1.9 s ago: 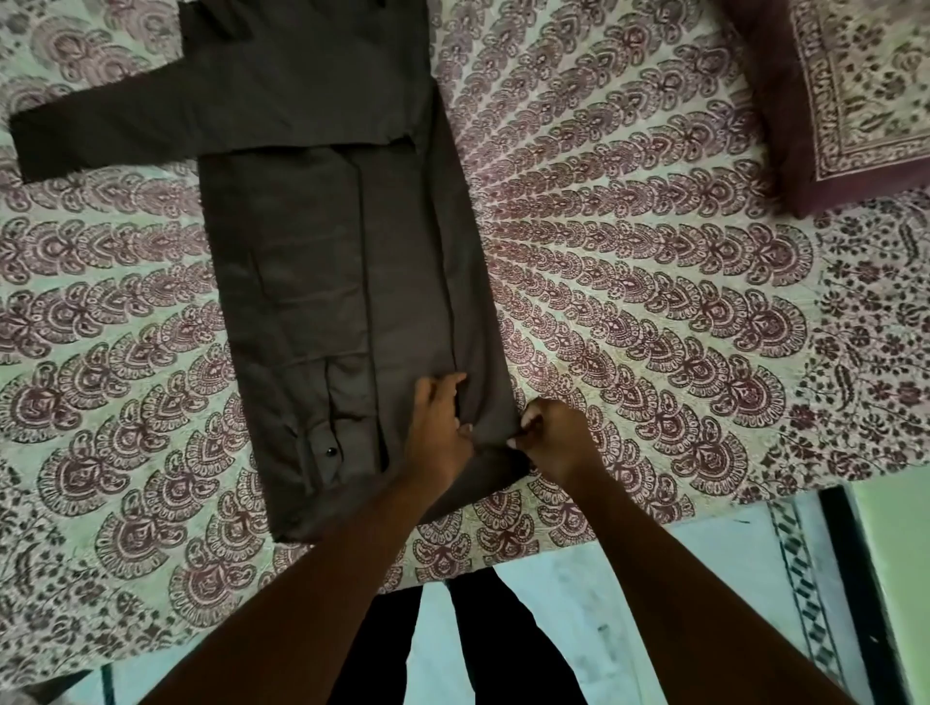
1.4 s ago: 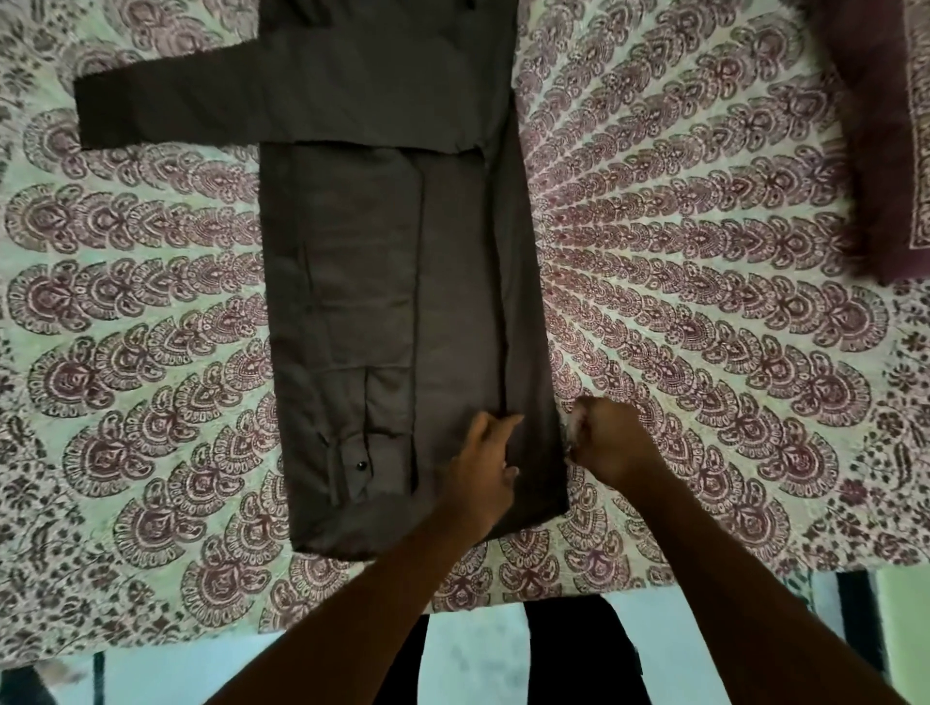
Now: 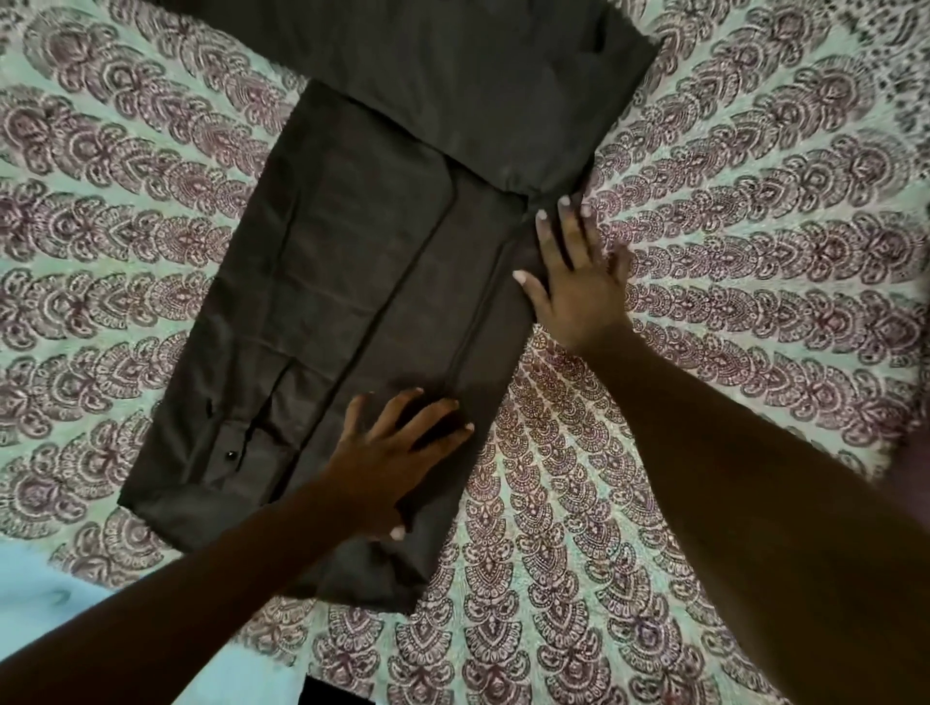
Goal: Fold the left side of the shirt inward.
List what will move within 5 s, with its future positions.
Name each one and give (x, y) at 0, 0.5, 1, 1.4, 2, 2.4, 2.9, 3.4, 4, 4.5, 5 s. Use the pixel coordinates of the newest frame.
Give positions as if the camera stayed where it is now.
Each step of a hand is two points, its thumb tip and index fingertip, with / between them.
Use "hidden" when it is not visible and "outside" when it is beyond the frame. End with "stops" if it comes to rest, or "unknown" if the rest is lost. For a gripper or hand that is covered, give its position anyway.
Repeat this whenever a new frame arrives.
dark brown button-up shirt: (407, 247) (417, 248) (435, 207) (450, 214) (450, 202) (434, 178) (407, 213) (419, 204) (407, 207) (402, 239) (386, 259)
left hand: (396, 544)/(457, 420) (504, 208)/(520, 153) (486, 176)/(483, 149) (614, 73)/(591, 34) (576, 56)/(566, 29) (554, 172)/(551, 158) (505, 310)/(504, 243) (502, 308)/(504, 240) (502, 306)/(503, 236) (491, 325)/(489, 244) (375, 512)/(371, 442)
right hand: (523, 271)/(548, 216) (527, 271)/(554, 217) (531, 268)/(555, 214) (533, 269)/(553, 216) (534, 270)/(554, 215) (533, 269)/(554, 216) (535, 263)/(546, 206) (574, 116)/(598, 65) (560, 159)/(593, 103) (513, 309)/(526, 255) (421, 439)/(460, 390)

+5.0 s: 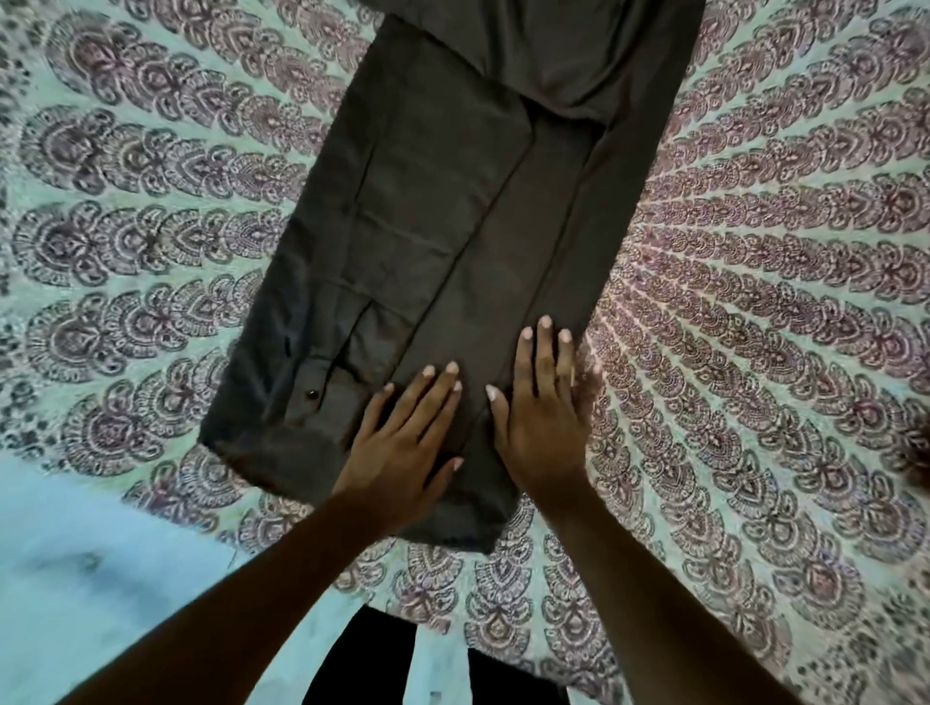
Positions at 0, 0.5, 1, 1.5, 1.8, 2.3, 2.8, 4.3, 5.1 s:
dark brown button-up shirt: (472, 196) (458, 215) (459, 205) (465, 219) (461, 214) (474, 212) (486, 200) (486, 146) (480, 146)
left hand: (456, 454)/(449, 386) (451, 488)/(440, 480) (437, 470)/(456, 416) (400, 541)/(422, 480) (455, 410)/(469, 357) (438, 512)/(470, 445) (514, 355)/(517, 288) outside (498, 246)/(556, 251)
right hand: (500, 383)/(539, 335) (511, 411)/(549, 359) (434, 556)/(445, 495) (519, 407)/(558, 356) (424, 487)/(474, 422) (544, 416)/(576, 363) (558, 363)/(557, 309) (576, 116)/(604, 117) (711, 172)/(621, 196)

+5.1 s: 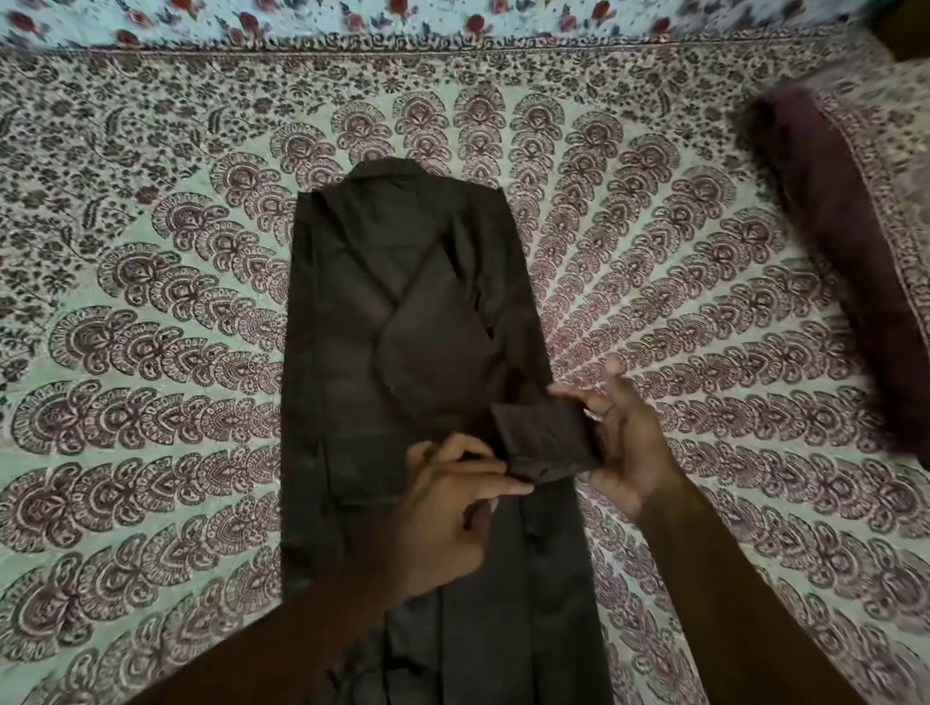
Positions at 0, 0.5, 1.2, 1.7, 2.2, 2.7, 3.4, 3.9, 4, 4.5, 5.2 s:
dark brown button-up shirt: (421, 429) (436, 470) (440, 483) (442, 468) (435, 453) (428, 433) (423, 384) (426, 373) (423, 374) (421, 378) (422, 382)
left hand: (480, 502)/(529, 483) (512, 602)/(511, 550) (505, 652)/(491, 622) (478, 676)/(467, 618) (492, 666)/(467, 581) (458, 451)/(452, 427) (448, 331)/(446, 322) (442, 332)/(435, 330) (441, 331)/(433, 328) (449, 328)/(436, 315) (454, 310)/(439, 314)
right hand: (601, 365)/(544, 393) (579, 572)/(588, 559) outside (537, 662)/(563, 649) (559, 660)/(576, 676) (533, 455)/(544, 456) (468, 213)/(491, 205) (486, 210)/(489, 197) (492, 214)/(494, 202) (485, 216)/(494, 206) (497, 283)/(530, 262)

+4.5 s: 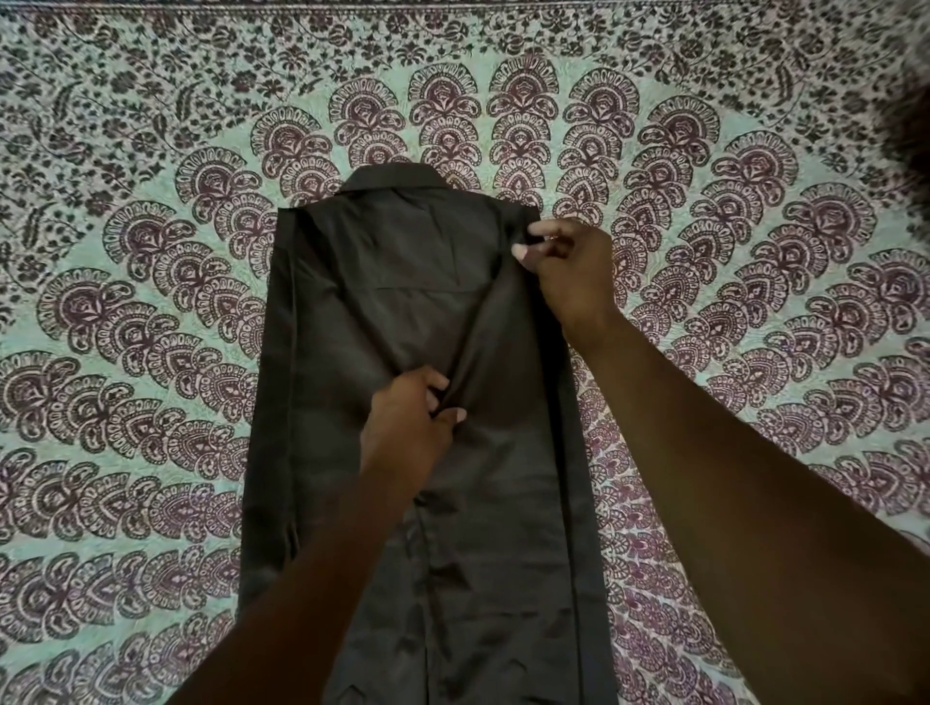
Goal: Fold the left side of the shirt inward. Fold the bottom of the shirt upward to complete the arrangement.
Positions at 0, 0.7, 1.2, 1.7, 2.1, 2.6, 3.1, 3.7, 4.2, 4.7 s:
dark brown button-up shirt: (418, 472) (420, 482) (422, 516) (422, 549) (418, 547) (422, 591) (418, 638) (418, 642) (409, 618) (398, 636)
left hand: (460, 406)/(444, 386) (467, 385)/(449, 386) (456, 420)/(440, 382) (450, 623)/(459, 546) outside outside outside outside outside outside
right hand: (518, 255)/(532, 239) (526, 356)/(574, 327) (537, 465)/(582, 396) (541, 606)/(593, 532) outside outside outside outside outside outside

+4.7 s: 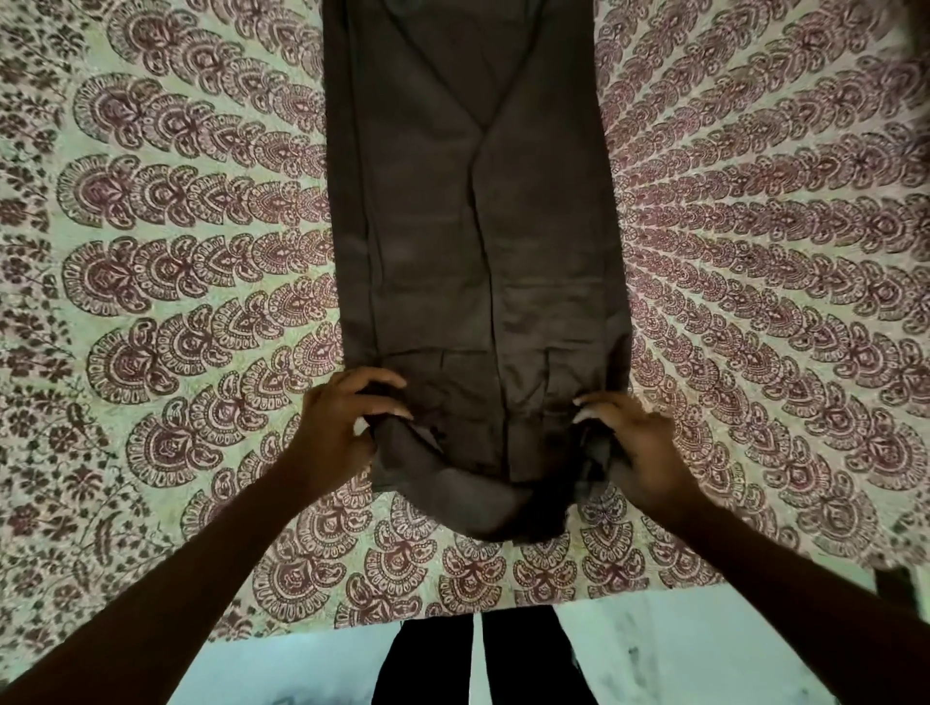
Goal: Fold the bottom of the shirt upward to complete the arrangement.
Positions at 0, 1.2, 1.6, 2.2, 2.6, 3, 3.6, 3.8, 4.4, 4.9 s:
dark brown button-up shirt: (477, 233) (478, 140) (477, 141) (475, 119) (472, 128) (472, 120) (472, 139) (474, 141) outside outside
left hand: (377, 433)/(411, 415) (370, 261)/(381, 240) (355, 214)/(359, 246) (448, 252)/(423, 202) (460, 261)/(428, 196) (440, 253)/(416, 195) (421, 340)/(402, 269) (389, 358)/(393, 318) (302, 25)/(334, 36) outside
right hand: (594, 445)/(572, 417) (609, 195)/(600, 202) (595, 186)/(606, 191) (483, 237)/(484, 194) (468, 252)/(475, 197) (527, 207)/(566, 163) (572, 302)/(593, 235) (593, 340)/(581, 283) (635, 41)/outside outside

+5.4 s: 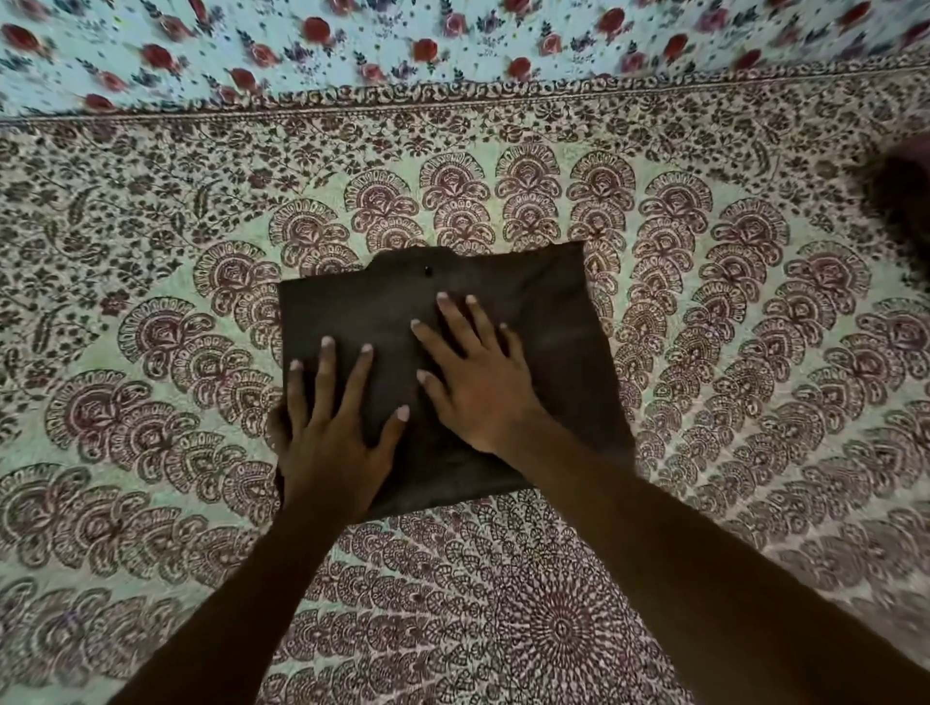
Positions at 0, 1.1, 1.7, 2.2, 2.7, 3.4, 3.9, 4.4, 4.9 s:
dark brown button-up shirt: (443, 378) (446, 382) (463, 373) (346, 540) outside outside outside outside outside
left hand: (402, 415)/(365, 353) (376, 417)/(311, 366) (402, 477)/(410, 468) (240, 577)/(289, 555) outside outside outside outside outside
right hand: (424, 373)/(420, 322) (511, 349)/(536, 289) (325, 401)/(371, 376) (349, 585)/(331, 510) outside outside outside outside outside

